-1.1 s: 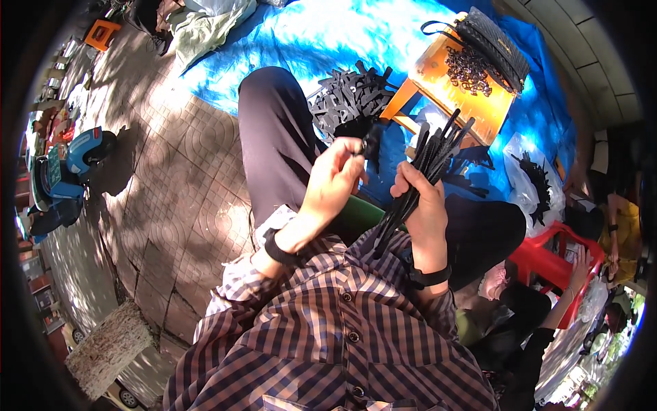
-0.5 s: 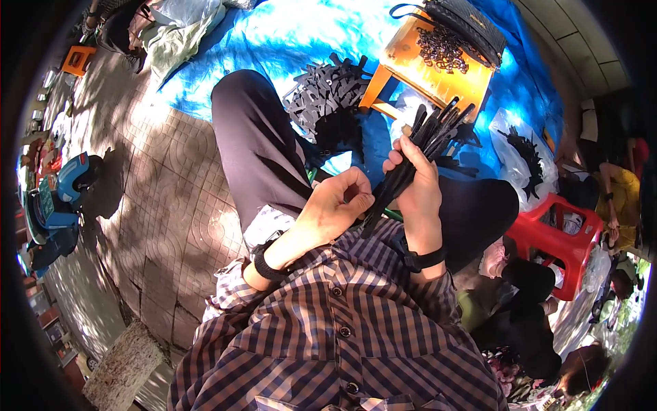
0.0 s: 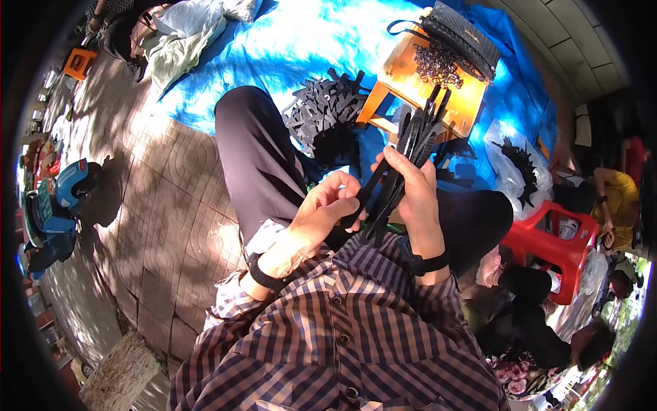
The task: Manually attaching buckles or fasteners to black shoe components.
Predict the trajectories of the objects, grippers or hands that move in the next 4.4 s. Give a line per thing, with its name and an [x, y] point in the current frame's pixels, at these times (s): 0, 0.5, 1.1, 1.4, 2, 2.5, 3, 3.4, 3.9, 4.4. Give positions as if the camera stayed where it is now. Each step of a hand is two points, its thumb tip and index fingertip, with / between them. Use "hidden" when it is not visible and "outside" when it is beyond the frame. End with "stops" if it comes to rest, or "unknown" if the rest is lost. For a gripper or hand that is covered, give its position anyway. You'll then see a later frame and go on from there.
bundle of black straps: [408, 162] [482, 96] [476, 90] [455, 88] [472, 126] [408, 184] [391, 185] [411, 184] [398, 187] [374, 184]
single black strap: [362, 197] [339, 194] [336, 186] [336, 190] [335, 197] [347, 199] [336, 193] [353, 204] [355, 215] [333, 217]
small metal buckle: hidden hidden hidden hidden [451, 114] [370, 201] [357, 202] [374, 194] [369, 202] [346, 215]
left hand: [358, 203]/[359, 194] [335, 201]/[342, 197] [331, 182]/[339, 188] unknown
right hand: [391, 150]/[391, 148] [466, 95]/[473, 94] [456, 93]/[466, 96] [449, 103]/[461, 94] [457, 117]/[459, 117] [378, 206]/[385, 185] [363, 207]/[372, 188] [385, 187]/[385, 188] [380, 191]/[380, 191] [353, 207]/[354, 194]

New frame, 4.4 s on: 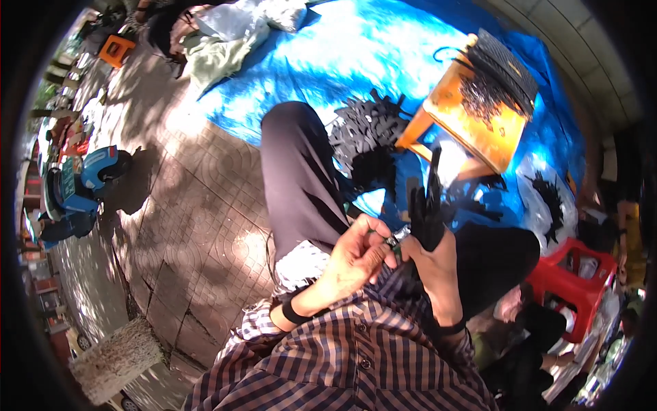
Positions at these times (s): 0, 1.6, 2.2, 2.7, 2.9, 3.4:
bundle of black straps: [427, 218] [462, 229] [459, 226] [445, 225] [449, 223] [445, 219]
single black strap: [384, 245] [394, 256] [406, 248] [399, 270] [401, 266] [400, 255]
small metal buckle: [395, 244] [414, 249] [417, 244] [409, 251] [412, 248] hidden
left hand: [386, 243]/[388, 233] [402, 257]/[399, 245] [401, 252]/[399, 250] [398, 248]/[408, 247] [404, 248]/[410, 246] [397, 251]/[396, 247]
right hand: [403, 237]/[407, 224] [424, 238]/[443, 217] [426, 230]/[434, 223] [416, 233]/[419, 228] [417, 230]/[423, 227] [412, 227]/[421, 222]

